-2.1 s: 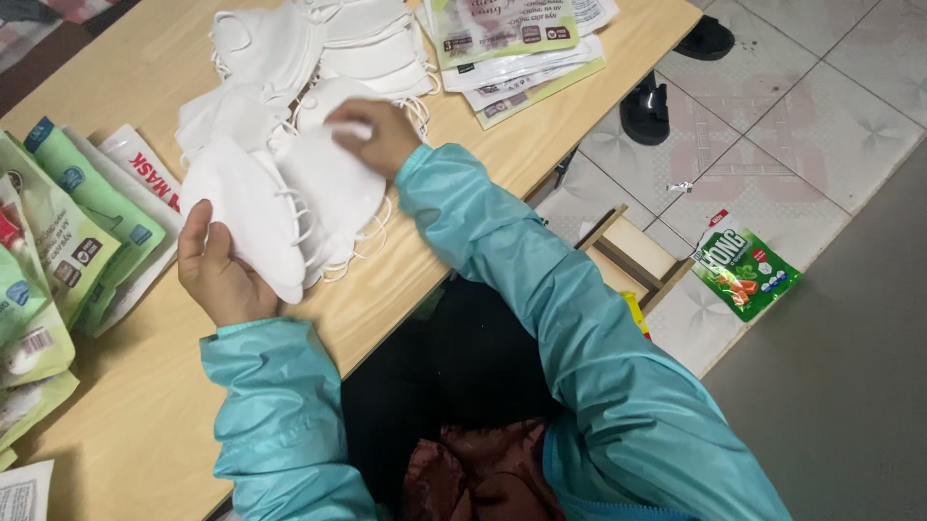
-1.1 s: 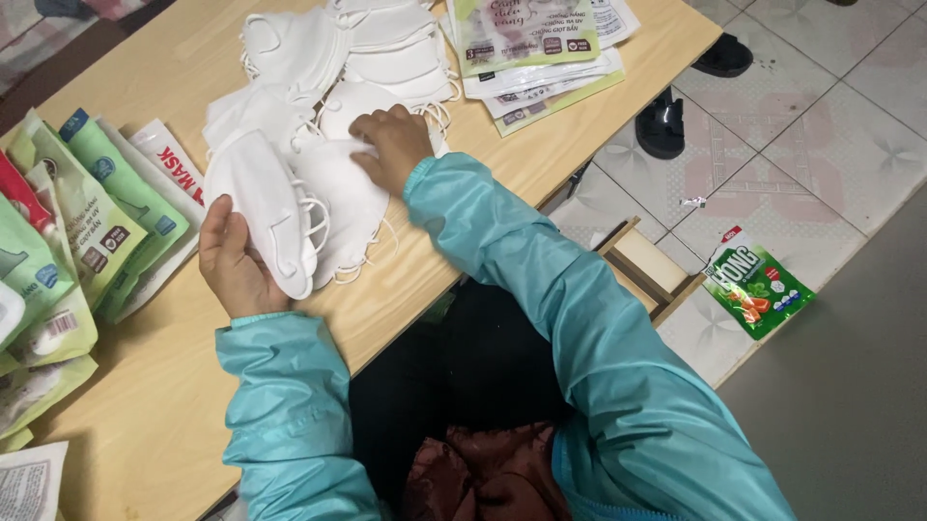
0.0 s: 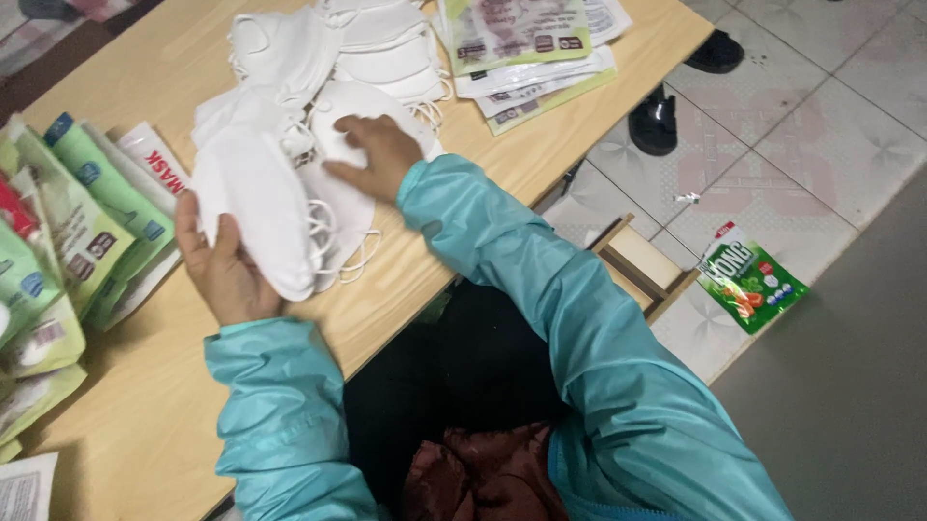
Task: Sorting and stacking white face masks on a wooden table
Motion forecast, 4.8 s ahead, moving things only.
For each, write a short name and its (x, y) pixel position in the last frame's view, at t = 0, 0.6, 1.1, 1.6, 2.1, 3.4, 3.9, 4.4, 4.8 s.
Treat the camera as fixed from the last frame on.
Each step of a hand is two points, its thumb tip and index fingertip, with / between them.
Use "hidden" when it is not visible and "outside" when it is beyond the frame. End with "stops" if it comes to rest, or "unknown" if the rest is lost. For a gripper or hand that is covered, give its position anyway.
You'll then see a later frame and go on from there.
stack of white face masks: (258, 210) (247, 211) (304, 245) (288, 221) (287, 223) (306, 222) (303, 221) (310, 219) (321, 237)
white face mask: (342, 205) (323, 104) (318, 236) hidden hidden hidden hidden hidden hidden
white face mask: hidden hidden (374, 120) (350, 136) (324, 137) hidden hidden hidden hidden
white face mask: hidden hidden hidden hidden hidden (366, 137) (347, 116) (324, 102) (300, 164)
left hand: (231, 216)/(186, 199) (214, 226)/(196, 213) (287, 208)/(280, 208) (257, 219)/(247, 204) (248, 206)/(248, 204) (267, 225)/(265, 203) (264, 218)/(261, 203) (266, 200)/(272, 197) (230, 213)/(265, 205)
right hand: (324, 169)/(333, 130) (372, 83)/(375, 80) (307, 168)/(308, 159) (363, 148)/(372, 118) (340, 113)/(347, 113) (384, 140)/(387, 122) (382, 88)/(388, 73) (360, 97)/(354, 82) (337, 152)/(338, 141)

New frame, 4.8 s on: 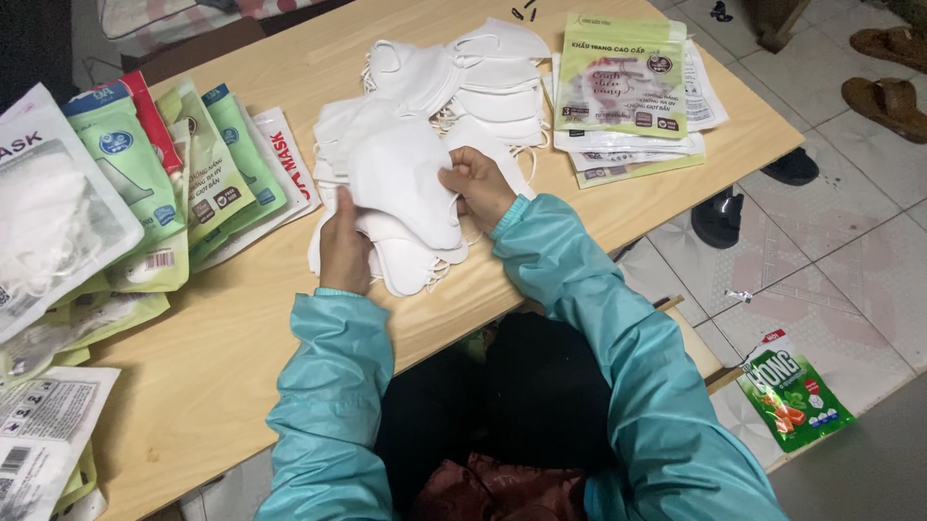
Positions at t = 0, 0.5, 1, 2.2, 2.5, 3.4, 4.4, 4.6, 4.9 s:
stack of white face masks: (403, 243) (402, 242) (398, 214) (405, 222) (409, 221) (406, 216) (351, 204) (360, 209) (377, 221)
white face mask: (406, 177) (417, 161) hidden hidden hidden hidden hidden hidden hidden
white face mask: (490, 152) (479, 158) (468, 164) (409, 207) (412, 207) hidden hidden hidden hidden
left hand: (338, 203)/(363, 204) (350, 195)/(369, 192) (368, 206)/(360, 201) (374, 201)/(379, 197) (359, 198)/(371, 192) (348, 186)/(355, 178) (314, 195)/(315, 182) (325, 200)/(314, 192) (348, 213)/(312, 185)
right hand: (439, 173)/(442, 165) (456, 149)/(461, 141) (485, 167)/(502, 133) (445, 159)/(443, 151) (454, 153)/(447, 159) (453, 149)/(445, 156) (489, 145)/(497, 108) (496, 137)/(496, 130) (443, 188)/(454, 158)

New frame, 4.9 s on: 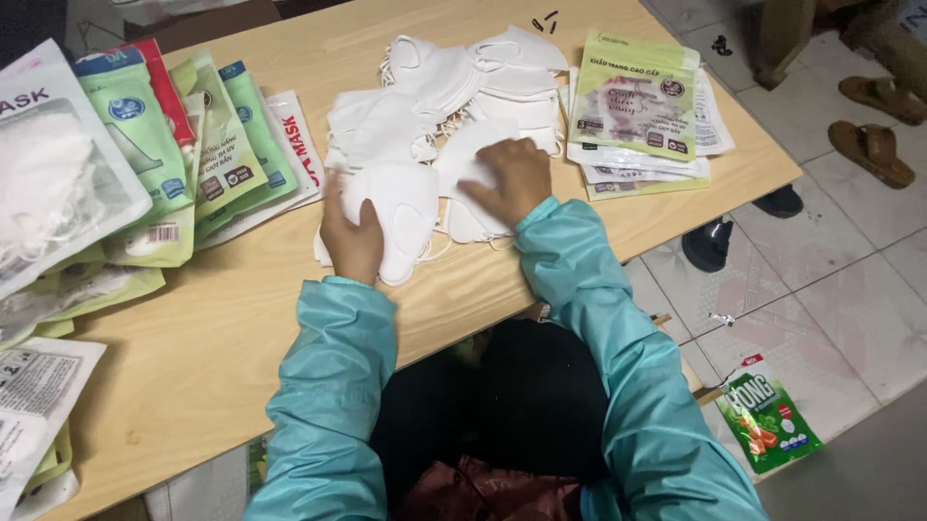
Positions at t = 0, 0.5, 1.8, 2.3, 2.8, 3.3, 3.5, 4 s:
stack of white face masks: (394, 213) (402, 218) (413, 209) (408, 219) (398, 202) (408, 200) (413, 216) (397, 194)
white face mask: hidden (478, 167) (495, 160) (404, 180) hidden hidden hidden hidden
white face mask: hidden hidden hidden hidden (491, 167) (484, 161) (429, 178) hidden
left hand: (366, 202)/(333, 170) (374, 205)/(374, 188) (379, 194)/(375, 174) (395, 175)/(400, 181) (372, 191)/(341, 155) (384, 193)/(386, 176) (379, 166)/(401, 175) (369, 187)/(329, 155)
right hand: (463, 185)/(476, 157) (480, 195)/(478, 188) (490, 194)/(488, 179) (429, 211)/(415, 199) (480, 199)/(491, 166) (491, 169)/(486, 161) (441, 186)/(436, 172) (458, 218)/(473, 175)

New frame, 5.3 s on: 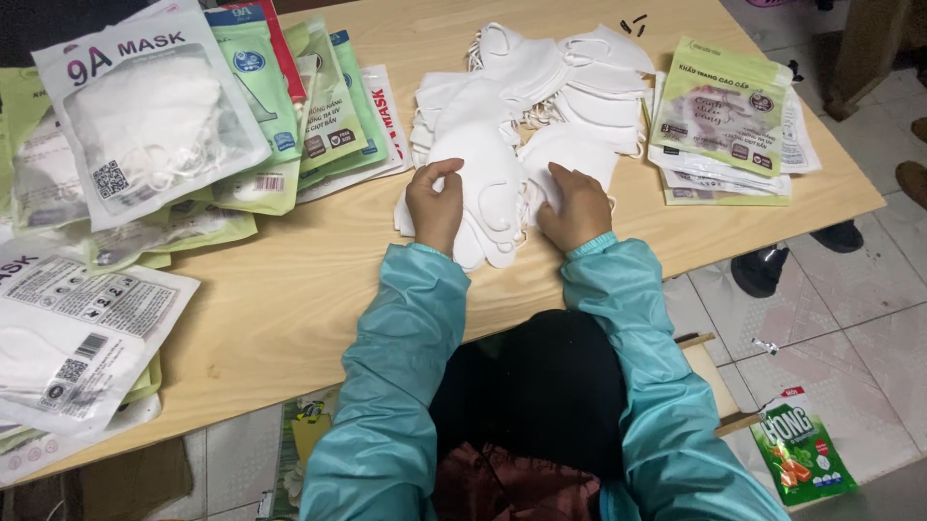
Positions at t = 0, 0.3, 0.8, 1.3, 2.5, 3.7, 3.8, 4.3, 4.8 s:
stack of white face masks: (478, 191) (478, 191) (483, 208) (473, 190) (477, 198) (486, 215) (480, 215) (474, 192) (465, 165)
white face mask: (562, 166) (556, 168) (494, 180) hidden hidden hidden hidden hidden hidden
white face mask: hidden hidden hidden hidden (566, 165) (507, 161) (500, 168) hidden hidden
white face mask: hidden hidden hidden hidden hidden hidden hidden (562, 165) (578, 144)
left hand: (452, 178)/(460, 162) (453, 179)/(462, 163) (465, 172)/(462, 165) (440, 174)/(421, 139) (445, 179)/(444, 176) (476, 163)/(481, 174) (474, 175)/(473, 177) (445, 176)/(437, 173) (420, 171)/(412, 162)
right hand: (545, 205)/(552, 165) (584, 172)/(582, 145) (509, 200)/(495, 182) (542, 202)/(546, 172) (529, 212)/(544, 170) (524, 198)/(520, 186) (522, 201)/(517, 187) (541, 207)/(549, 178) (583, 164)/(589, 154)

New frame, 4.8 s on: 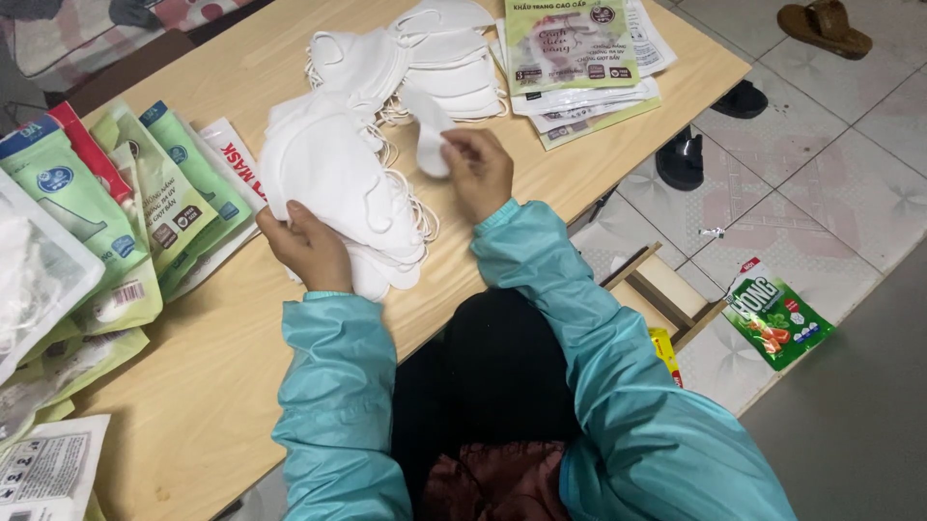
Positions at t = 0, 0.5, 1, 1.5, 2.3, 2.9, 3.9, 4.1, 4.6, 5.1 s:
stack of white face masks: (336, 188) (357, 208) (303, 201) (311, 219) (357, 203) (350, 202) (355, 210) (364, 207) (363, 216) (358, 222)
small stack of white face masks: hidden hidden (380, 230) (400, 222) (449, 159) (477, 156) stops
white face mask: (427, 127) (355, 179) hidden hidden hidden hidden hidden hidden hidden hidden
white face mask: hidden hidden hidden hidden hidden (432, 144) (407, 135) (368, 183) hidden hidden
left hand: (291, 213)/(280, 206) (338, 192)/(290, 172) (283, 203)/(269, 181) (297, 213)/(291, 192) (337, 206)/(332, 192) (333, 211)/(332, 196) (326, 195)/(336, 189) (372, 201)/(365, 187) (342, 215)/(331, 187) (336, 219)/(327, 198)
right hand: (441, 145)/(442, 134) (389, 209)/(382, 203) (388, 203)/(402, 160) (372, 207)/(374, 156) (424, 178)/(441, 147) (417, 168)/(430, 145) (420, 174)/(419, 172) (391, 205)/(388, 207) (474, 173)/(475, 157) (606, 195)/(630, 183)

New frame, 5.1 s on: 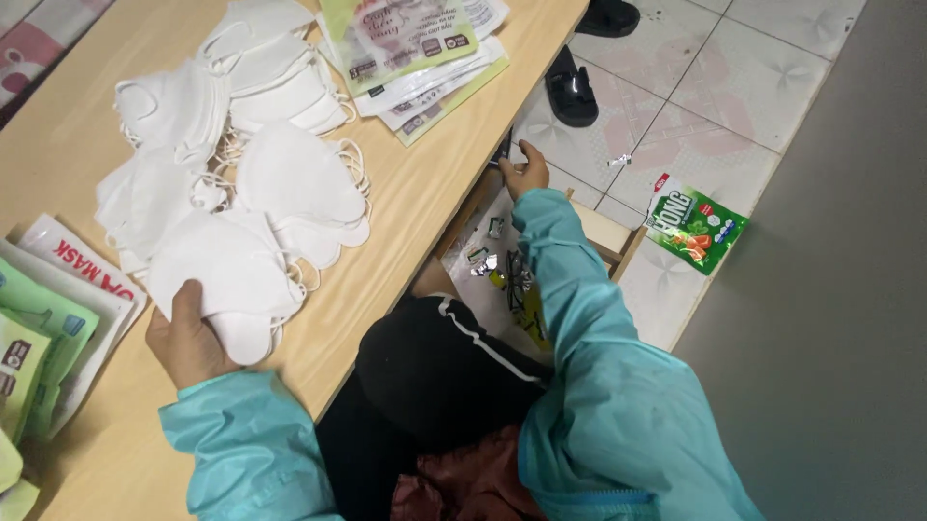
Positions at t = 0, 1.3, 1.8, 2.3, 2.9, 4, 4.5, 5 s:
white face mask: hidden hidden hidden hidden (291, 179) (291, 179) (275, 197) (224, 273)
left hand: (193, 286)/(179, 263) (192, 285)/(182, 271) (191, 287)/(183, 273) (190, 289)/(182, 273) (190, 290)/(184, 276) (198, 284)/(180, 271) (178, 291)/(166, 282) (178, 287)/(188, 283)
right hand: (501, 156)/(521, 136) (504, 156)/(508, 138) (498, 144)/(508, 138) (503, 142)/(508, 140) (506, 158)/(514, 148) (299, 216)/(278, 172) (244, 169)/(244, 164) (196, 270)/(192, 254)

